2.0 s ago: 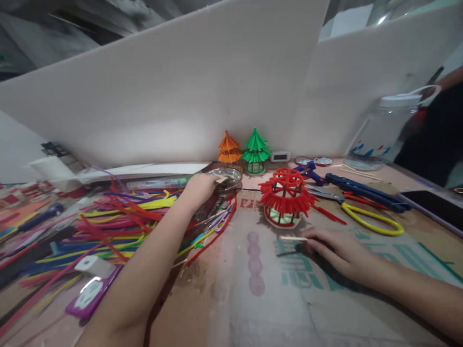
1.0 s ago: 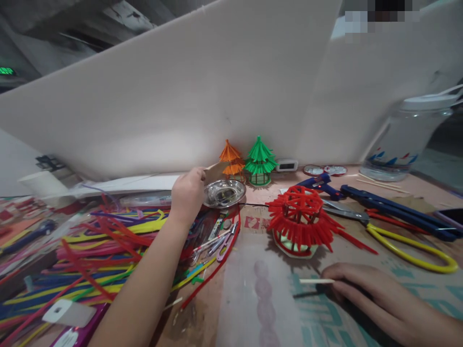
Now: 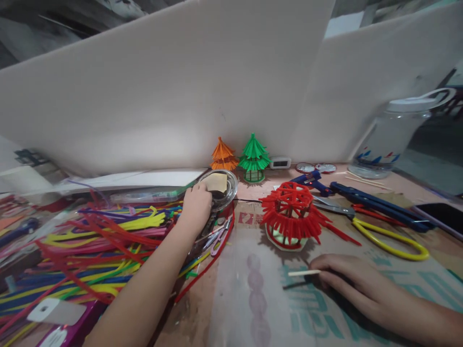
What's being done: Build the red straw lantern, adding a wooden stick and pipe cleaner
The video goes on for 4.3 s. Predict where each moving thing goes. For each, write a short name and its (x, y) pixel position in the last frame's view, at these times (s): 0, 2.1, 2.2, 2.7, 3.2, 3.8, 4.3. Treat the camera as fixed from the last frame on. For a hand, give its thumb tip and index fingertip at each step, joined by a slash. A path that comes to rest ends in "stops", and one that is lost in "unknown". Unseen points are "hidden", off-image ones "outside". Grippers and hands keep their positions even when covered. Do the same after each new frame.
tan sandpaper sheet: (216, 182) (217, 199) stops
short wooden stick: (305, 273) (321, 256) (321, 256) (321, 256) (333, 265) (320, 263) (319, 271)
right hand: (317, 274)/(310, 281) (338, 261)/(330, 260) (338, 261)/(329, 259) (338, 261)/(330, 260) (333, 273)/(327, 265) (326, 264)/(320, 264) (333, 276)/(320, 273)

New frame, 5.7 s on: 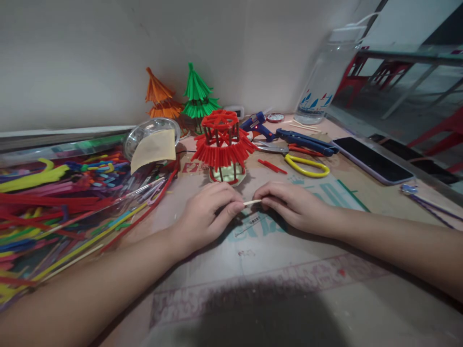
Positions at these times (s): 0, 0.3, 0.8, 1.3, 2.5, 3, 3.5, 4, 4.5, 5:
tan sandpaper sheet: (154, 148) (154, 148) (154, 148) (154, 148) (247, 225) (249, 227) (249, 229) (248, 231) stops
short wooden stick: (252, 202) (252, 204) (251, 199) (264, 206) (283, 161) (268, 215) (268, 230) (267, 224) (264, 224) (265, 220)
left hand: (243, 204)/(243, 210) (240, 200)/(240, 216) (243, 198)/(238, 204) (218, 203)/(211, 213) (270, 286)/(256, 247) (256, 251)/(252, 223) (255, 252)/(250, 231) (256, 257)/(252, 230) (256, 256)/(251, 230) (256, 260)/(252, 230)
right hand: (262, 200)/(255, 206) (265, 200)/(254, 207) (263, 200)/(249, 204) (259, 203)/(250, 209) (274, 157)/(274, 168) (259, 218)/(263, 225) (257, 229)/(262, 239) (257, 226)/(263, 238) stops

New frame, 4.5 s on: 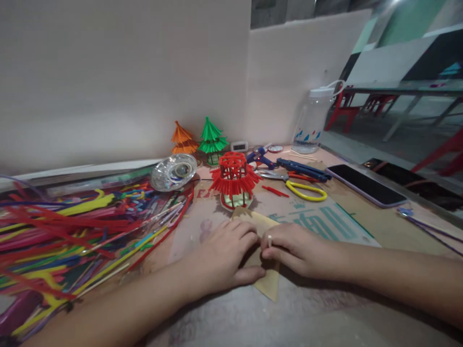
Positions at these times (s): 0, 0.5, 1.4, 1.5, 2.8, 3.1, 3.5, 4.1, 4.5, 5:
tan sandpaper sheet: (258, 253) (260, 253) (258, 241) (262, 242) (261, 255) stops
short wooden stick: (270, 245) (270, 241) (268, 243) (268, 232) (267, 240) (270, 219) (276, 211) (271, 241) (271, 231) (271, 229)
left hand: (265, 278)/(259, 252) (265, 283)/(260, 252) (266, 282)/(261, 248) (267, 282)/(262, 246) (263, 281)/(261, 252) (260, 246)/(260, 244) (254, 245)/(262, 243) (260, 263)/(259, 249) stops
right hand: (261, 248)/(268, 259) (262, 245)/(267, 258) (261, 243)/(266, 257) (261, 241)/(266, 254) (260, 242)/(266, 254) (265, 215)/(267, 221) (268, 208)/(272, 217) (262, 243)/(268, 251) (263, 239)/(269, 249) (263, 239)/(269, 248)

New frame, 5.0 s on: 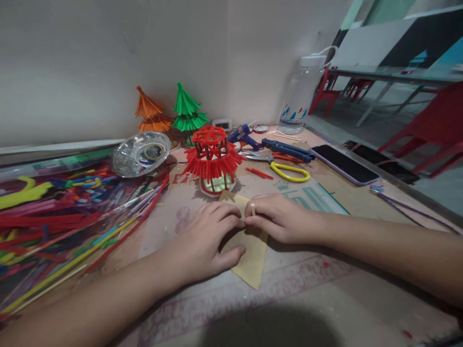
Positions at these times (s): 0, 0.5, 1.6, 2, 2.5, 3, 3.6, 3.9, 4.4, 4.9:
tan sandpaper sheet: (245, 238) (244, 238) (245, 238) (246, 245) (246, 245) (248, 240) (98, 116) (149, 153) (148, 153) (147, 159)
short wooden stick: (254, 212) (252, 212) (254, 206) (253, 205) (252, 208) (261, 189) (262, 178) (262, 181) stops
left hand: (241, 248)/(242, 232) (242, 249)/(242, 231) (241, 248)/(244, 231) (239, 228)/(238, 231) (243, 232)/(235, 232) (243, 289)/(244, 232) outside/(37, 84) (138, 170)/(138, 164) (134, 174)/(140, 172) (122, 174)/(131, 173)
right hand: (245, 223)/(251, 232) (245, 223)/(250, 232) (245, 217)/(252, 226) (248, 211)/(250, 209) (243, 213)/(250, 214) (254, 188)/(258, 193) (256, 176)/(259, 183) (253, 178)/(257, 185) (251, 181)/(256, 186) (250, 183)/(256, 187)

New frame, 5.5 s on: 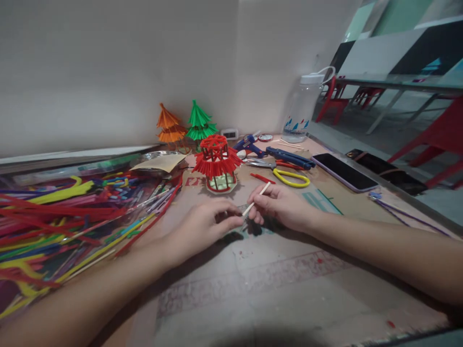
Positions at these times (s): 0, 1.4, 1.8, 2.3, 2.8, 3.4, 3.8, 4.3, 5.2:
short wooden stick: (256, 200) (247, 200) (239, 207) stops
left hand: (244, 221)/(243, 223) (235, 236)/(238, 227) (231, 237)/(239, 225) (224, 239)/(239, 223) (223, 239)/(238, 225) (222, 238)/(237, 225) (225, 237)/(237, 224) stops
right hand: (253, 198)/(251, 203) (253, 199)/(256, 203) (241, 207)/(240, 206) (241, 206)/(238, 207) stops

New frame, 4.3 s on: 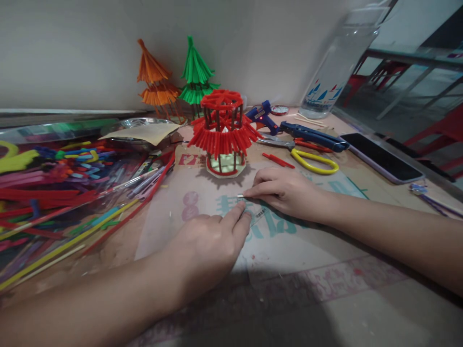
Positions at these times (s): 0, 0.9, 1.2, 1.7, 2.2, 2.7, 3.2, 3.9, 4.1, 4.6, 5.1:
short wooden stick: (244, 196) (245, 196) hidden hidden hidden (263, 195) stops
purple mechanical pencil: hidden hidden hidden hidden hidden hidden (141, 170) hidden hidden (368, 76) (353, 83)
left hand: (233, 233)/(248, 216) (231, 231)/(245, 219) (240, 227)/(241, 222) (239, 228)/(241, 224) (240, 228)/(245, 226) (142, 172)/(144, 177) (133, 178)/(118, 188) (284, 104)/(281, 115) (279, 169)/(287, 169) (295, 195)/(297, 189) (289, 193)/(291, 184)
right hand: (252, 196)/(243, 200) (251, 196)/(244, 199) (250, 195)/(246, 200) (251, 195)/(244, 200) (251, 195)/(243, 200) (252, 196)/(244, 199) (255, 191)/(244, 185) unknown

